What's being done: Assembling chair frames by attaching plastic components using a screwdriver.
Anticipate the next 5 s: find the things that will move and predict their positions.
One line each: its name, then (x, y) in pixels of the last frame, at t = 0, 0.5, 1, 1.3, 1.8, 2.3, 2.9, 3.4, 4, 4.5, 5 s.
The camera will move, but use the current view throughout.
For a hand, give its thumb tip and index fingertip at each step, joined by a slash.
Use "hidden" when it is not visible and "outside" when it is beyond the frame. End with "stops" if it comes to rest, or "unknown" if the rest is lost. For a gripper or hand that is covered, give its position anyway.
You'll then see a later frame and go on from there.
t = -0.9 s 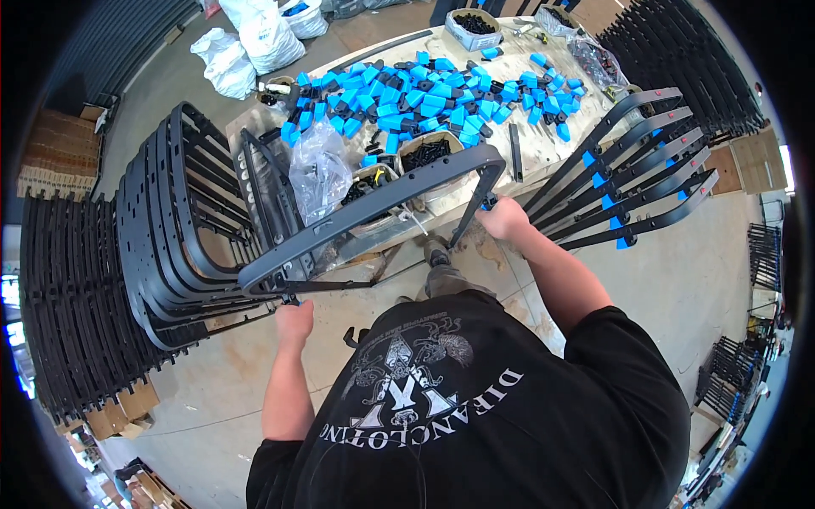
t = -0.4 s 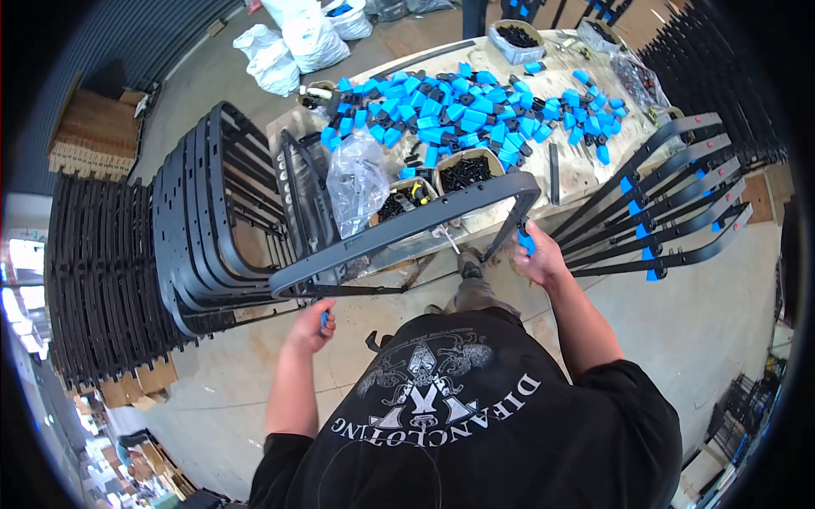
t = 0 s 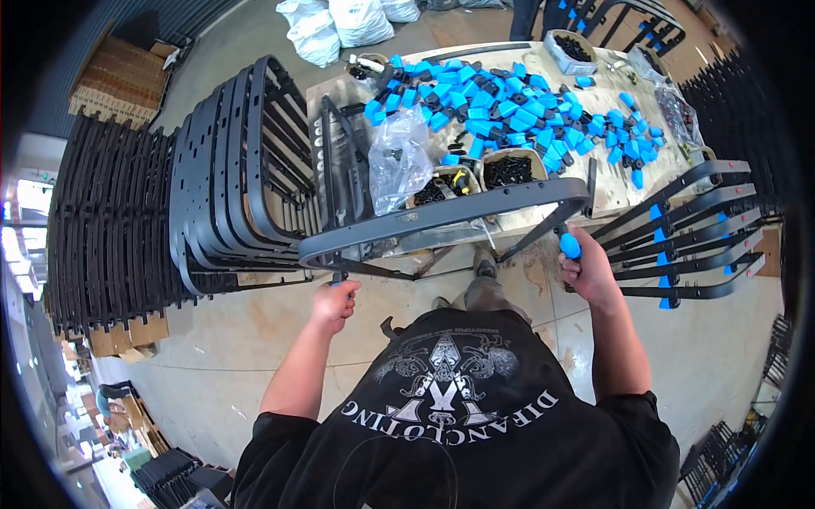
clear plastic parts bag: (399, 159) (399, 159) (399, 159) (399, 159) (399, 159) (404, 159) (390, 155) (398, 158) (376, 158) (406, 147) (415, 135)
left hand: (357, 283)/(350, 286) (367, 270)/(356, 260) (360, 276)/(355, 262) (357, 276)/(352, 259) (362, 272)/(353, 259) (343, 291)/(348, 281) (395, 163)/(392, 162) (398, 170)/(395, 166) (374, 153)/(384, 145) (391, 141)/(388, 137) (396, 168)/(400, 135)
right hand: (574, 225)/(570, 243) (559, 249)/(570, 255) (543, 230)/(556, 221) (542, 237)/(545, 221) (607, 144)/(599, 126) (429, 128)/(433, 123) (429, 145)/(431, 137) (430, 151)/(433, 146) (429, 144)/(436, 137) (420, 146)/(428, 125) (433, 138)/(439, 127)

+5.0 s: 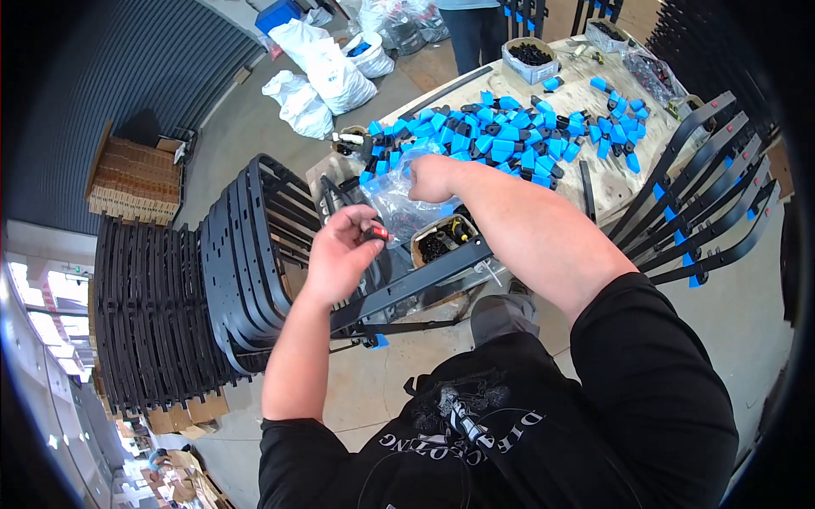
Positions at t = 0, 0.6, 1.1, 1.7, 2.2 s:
black U-shaped chair frame: (427, 275) (427, 275) (427, 275) (427, 275) (433, 260)
small red and black clip: (378, 233) (386, 285) (394, 286) (397, 277) (399, 271)
left hand: (380, 244)/(375, 213) (394, 289)/(383, 282) (398, 298)/(390, 286) (400, 303)/(395, 281) (363, 314)/(345, 306)

